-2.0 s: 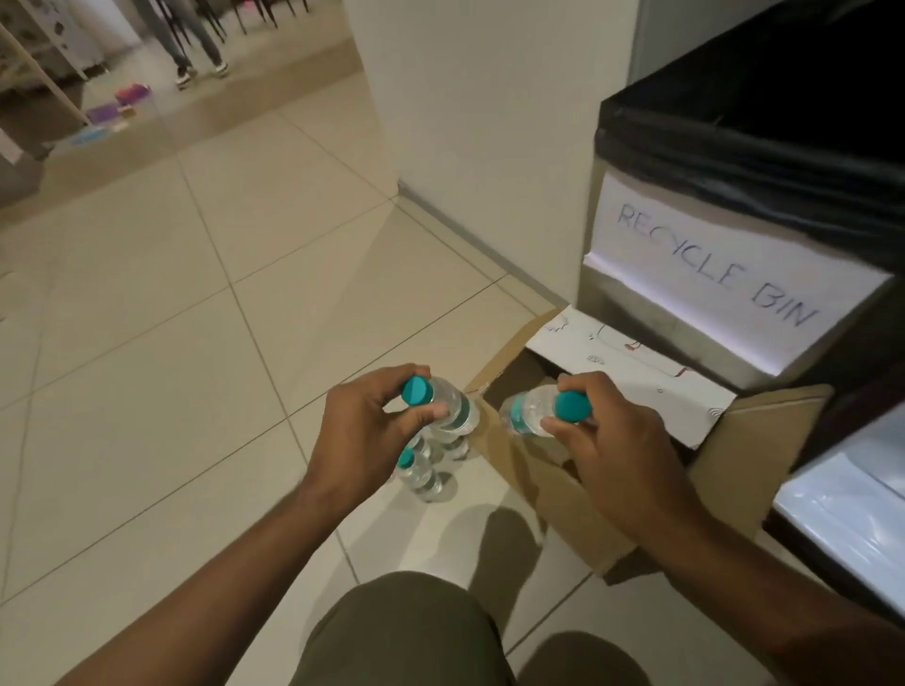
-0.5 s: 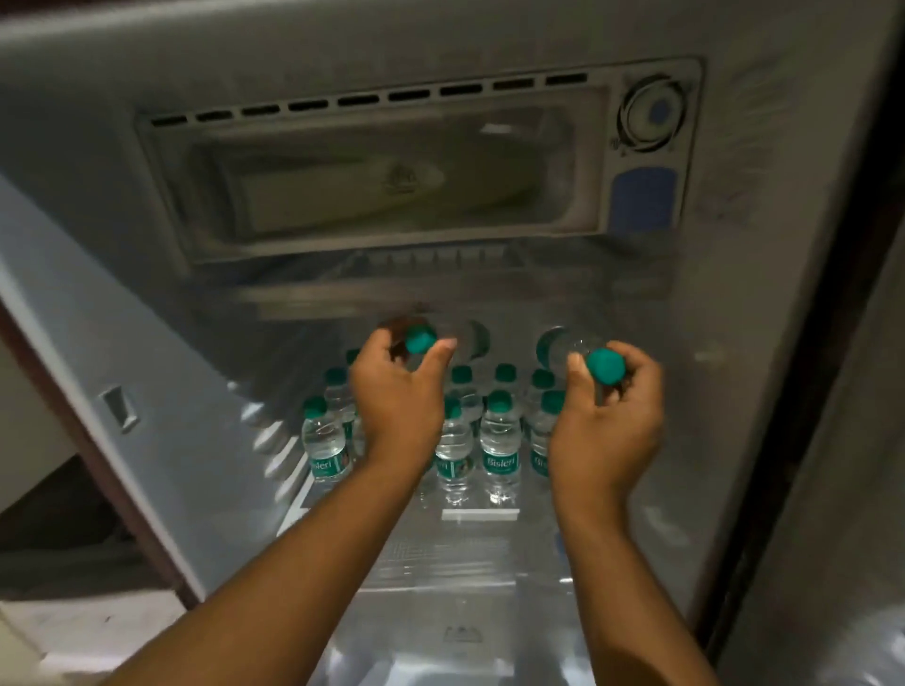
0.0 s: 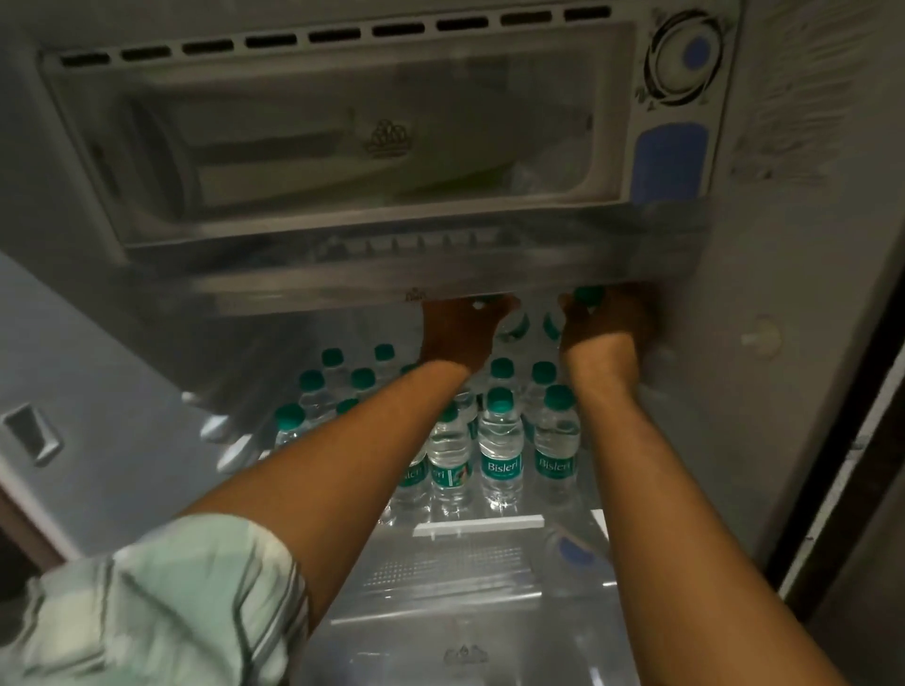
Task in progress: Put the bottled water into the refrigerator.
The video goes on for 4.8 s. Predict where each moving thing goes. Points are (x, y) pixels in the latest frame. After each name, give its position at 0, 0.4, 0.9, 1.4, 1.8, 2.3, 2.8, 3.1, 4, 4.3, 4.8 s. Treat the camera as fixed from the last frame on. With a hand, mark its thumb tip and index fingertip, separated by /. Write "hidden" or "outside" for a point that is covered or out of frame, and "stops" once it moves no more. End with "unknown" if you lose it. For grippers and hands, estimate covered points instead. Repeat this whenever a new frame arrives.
small water bottle with teal cap: (502, 320) (512, 325) (512, 336) (511, 345) (506, 349) (497, 355) hidden hidden hidden hidden hidden
small water bottle with teal cap: (563, 317) (555, 331) (548, 344) (539, 346) (537, 349) (535, 355) hidden hidden hidden hidden hidden
left hand: (517, 295)/(499, 286) (534, 333)/(515, 329) (523, 354)/(504, 336) (523, 344)/(509, 322) (481, 316)/(459, 296) (350, 423)/(327, 396) outside/(122, 617) outside outside outside outside

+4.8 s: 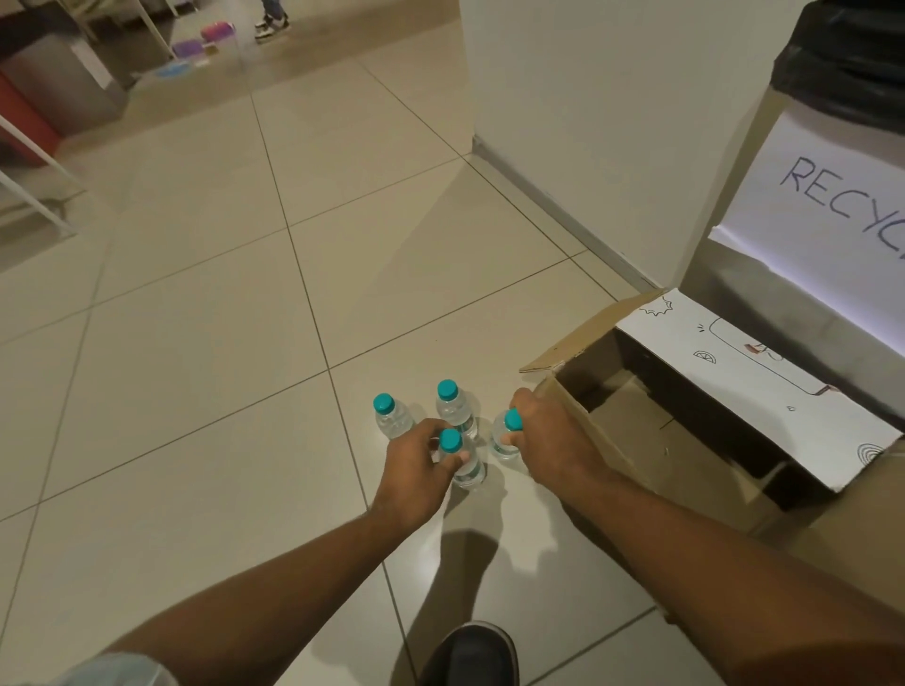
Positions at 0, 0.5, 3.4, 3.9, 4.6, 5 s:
small water bottle with teal cap: (462, 458) (507, 404) hidden hidden hidden hidden
small water bottle with teal cap: (508, 433) (608, 388) hidden hidden hidden hidden
left hand: (464, 451)/(453, 428) (499, 390)/(482, 368) unknown
right hand: (503, 449)/(518, 409) (619, 379)/(641, 351) unknown

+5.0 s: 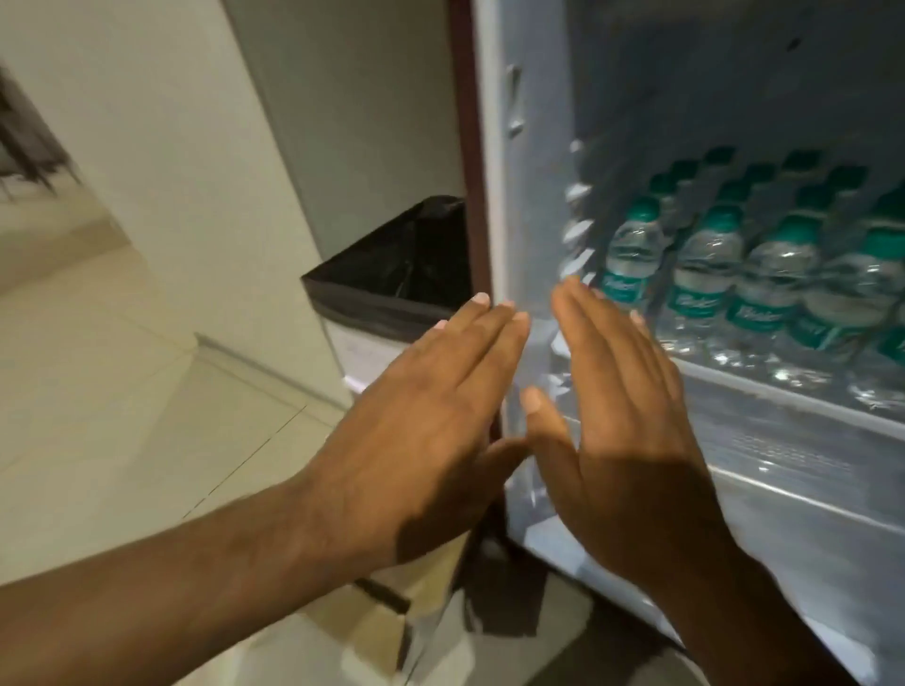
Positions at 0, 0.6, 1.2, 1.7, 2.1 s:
small water bottle with teal cap: hidden hidden (104, 668) (111, 677) (132, 639)
small water bottle with teal cap: hidden hidden (163, 618) (175, 623) (199, 586)
left hand: (528, 434)/(502, 319) (150, 580)/(107, 521) (106, 655)/(55, 634) (115, 672)/(106, 655) (141, 628)/(131, 609)
right hand: (517, 396)/(546, 305) (189, 578)/(183, 497) (142, 625)/(159, 582) (186, 614)/(186, 601) (196, 572)/(206, 554)

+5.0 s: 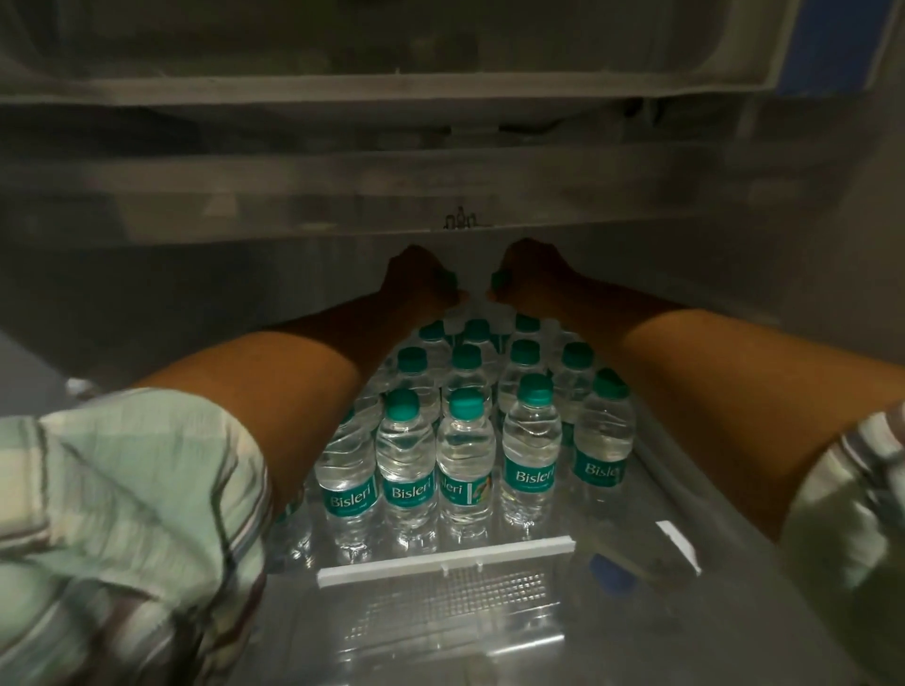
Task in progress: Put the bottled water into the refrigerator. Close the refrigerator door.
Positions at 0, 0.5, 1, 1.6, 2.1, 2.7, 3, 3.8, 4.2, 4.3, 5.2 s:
small water bottle with teal cap: (499, 286) (498, 312) hidden hidden hidden hidden hidden hidden hidden hidden hidden
right hand: (485, 297)/(508, 274) (492, 335)/(498, 301) (476, 312)/(491, 298) (463, 320)/(495, 301) (441, 373)/(488, 296) (427, 578)/(503, 397) unknown

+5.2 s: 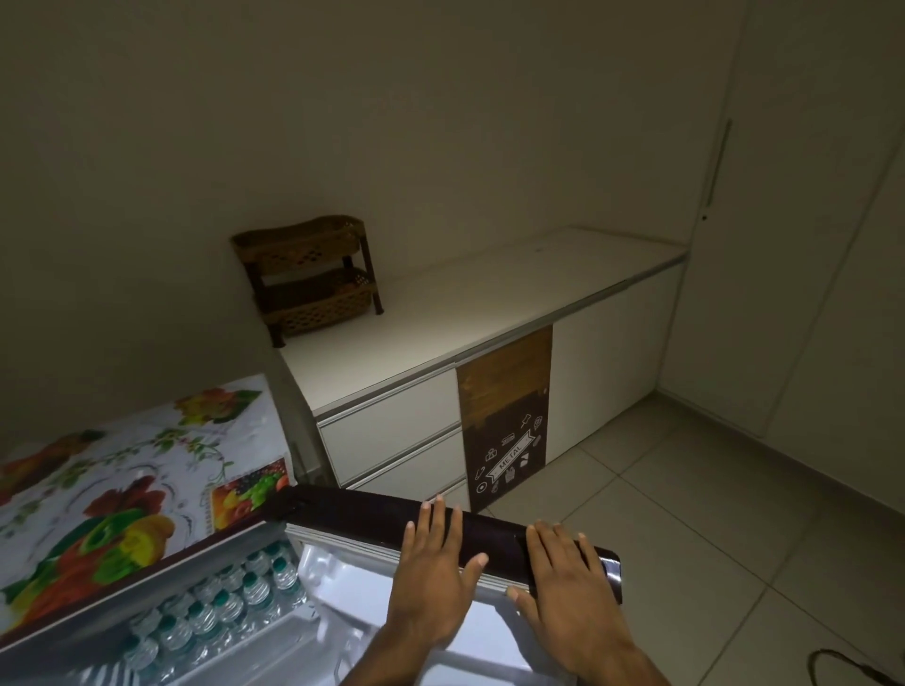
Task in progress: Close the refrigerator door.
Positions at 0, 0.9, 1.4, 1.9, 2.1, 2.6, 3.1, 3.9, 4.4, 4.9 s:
maroon refrigerator door: (460, 608) outside outside outside outside outside outside (125, 685) outside outside
left hand: (484, 557)/(455, 501) outside/(378, 607) outside/(251, 677) outside/(140, 676) outside/(108, 669) outside outside outside outside outside
right hand: (508, 603)/(533, 554) outside/(460, 677) outside outside/(150, 665) outside/(143, 666) (121, 674)/(132, 644) (138, 645)/(131, 615) outside/(73, 629) outside outside

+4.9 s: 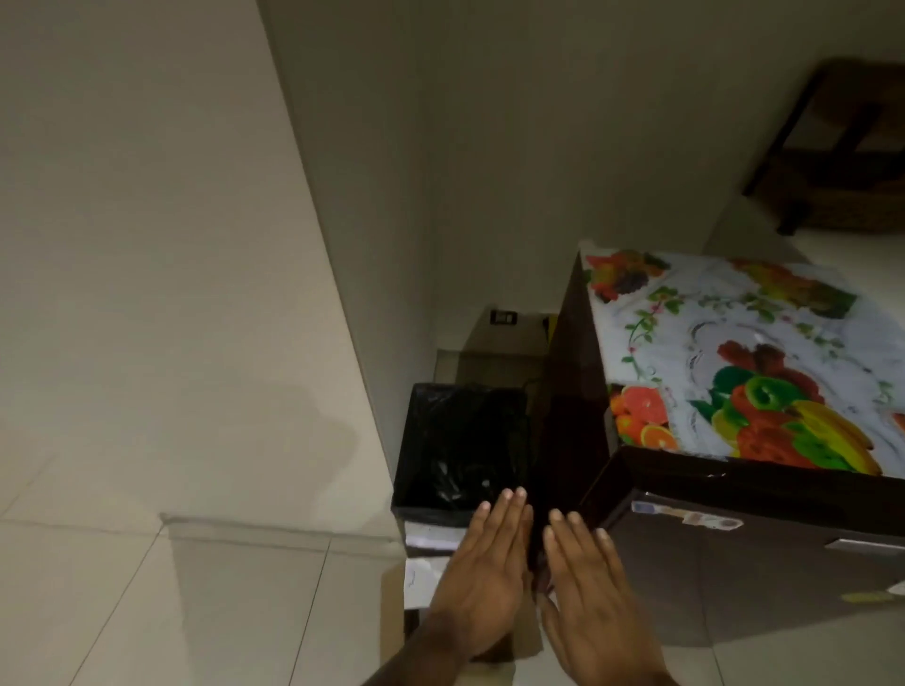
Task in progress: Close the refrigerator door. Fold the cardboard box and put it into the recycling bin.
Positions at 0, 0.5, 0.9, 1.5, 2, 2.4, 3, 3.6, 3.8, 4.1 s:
open cardboard box with white printed flap: (431, 605) (431, 605) (459, 610) (461, 635) (428, 665) (405, 664) (372, 620) (365, 664) (372, 661) (360, 659)
left hand: (522, 564)/(520, 507) (417, 581)/(400, 546) (410, 615)/(398, 612) (408, 652)/(400, 662) outside (325, 685)/outside (241, 676)/(248, 678) (225, 667)/(227, 678) (225, 643)/(232, 643) (212, 641)/(209, 646)
right hand: (551, 589)/(552, 528) (480, 601)/(493, 563) (501, 616)/(517, 622) (494, 649)/(501, 639) (453, 664)/(462, 598) (438, 595)/(430, 568) (443, 533)/(431, 526) (433, 581)/(448, 560) (432, 622)/(448, 513) (428, 672)/(432, 532)

